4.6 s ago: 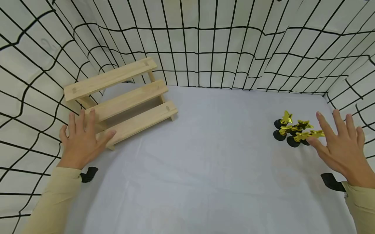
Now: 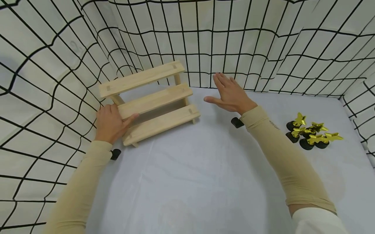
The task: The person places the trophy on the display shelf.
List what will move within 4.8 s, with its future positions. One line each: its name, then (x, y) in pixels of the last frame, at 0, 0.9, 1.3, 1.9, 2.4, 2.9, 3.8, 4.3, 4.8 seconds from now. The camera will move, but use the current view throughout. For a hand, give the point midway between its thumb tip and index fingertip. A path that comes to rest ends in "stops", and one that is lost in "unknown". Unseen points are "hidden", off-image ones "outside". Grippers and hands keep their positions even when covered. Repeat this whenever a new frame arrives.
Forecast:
three-tier wooden display shelf: (154, 101) (163, 103) (165, 103) (170, 104) (179, 104) (190, 106) (216, 111) (225, 115) (228, 119)
left hand: (121, 114) (131, 114) (133, 113) (139, 110) (147, 108) (157, 109) (181, 112) (189, 115) (191, 119)

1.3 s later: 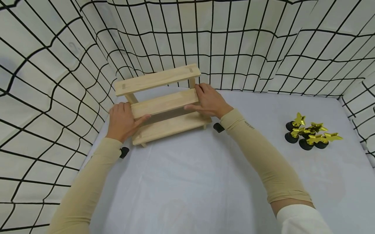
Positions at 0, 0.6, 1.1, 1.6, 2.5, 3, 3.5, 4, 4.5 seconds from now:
three-tier wooden display shelf: (165, 104) (169, 105) (178, 105) (189, 106) (215, 112) (225, 116) (227, 120) stops
left hand: (132, 114) (138, 111) (147, 109) (156, 110) (181, 113) (189, 115) (191, 120) stops
right hand: (184, 97) (189, 101) (199, 105) (212, 108) (237, 116) (247, 120) (251, 124) stops

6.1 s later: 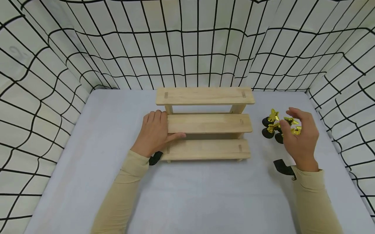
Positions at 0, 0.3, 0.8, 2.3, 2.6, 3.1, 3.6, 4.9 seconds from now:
gold star trophy with black base: (300, 133) (300, 133) (300, 133) (300, 133) (300, 133) (300, 135) (302, 134) (321, 131)
right hand: (278, 114) (308, 115) (313, 123) (289, 134) (288, 134) (287, 134) (289, 133) (308, 130)

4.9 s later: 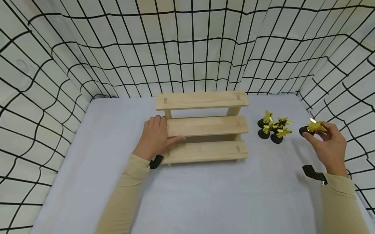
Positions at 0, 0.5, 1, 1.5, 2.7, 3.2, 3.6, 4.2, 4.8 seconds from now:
gold star trophy with black base: (311, 129) (308, 124) (294, 123) (282, 124) (257, 131) (243, 135) (236, 138) (228, 140) (216, 141)
right hand: (300, 128) (297, 125) (285, 125) (272, 127) (248, 134) (235, 138) (228, 141) (220, 143) (208, 145)

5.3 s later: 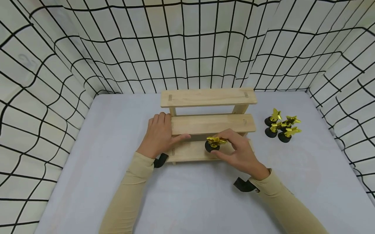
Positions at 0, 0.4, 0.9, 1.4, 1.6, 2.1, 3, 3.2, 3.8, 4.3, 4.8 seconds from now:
gold star trophy with black base: (214, 144) (206, 145) (200, 146) (195, 147) (192, 148) (189, 149) (185, 152) (184, 152) (183, 152) stops
right hand: (206, 146) (198, 148) (191, 149) (186, 150) (184, 150) (180, 151) (176, 153) stops

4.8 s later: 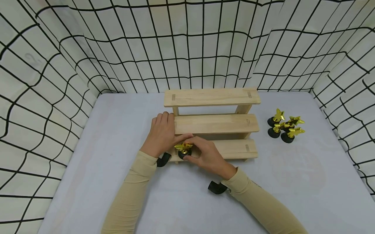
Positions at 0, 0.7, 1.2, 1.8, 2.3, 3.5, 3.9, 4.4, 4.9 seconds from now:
right hand: (177, 151) (185, 150) (202, 147) (229, 136) (265, 121) (297, 121) (294, 127) (288, 131) (283, 134)

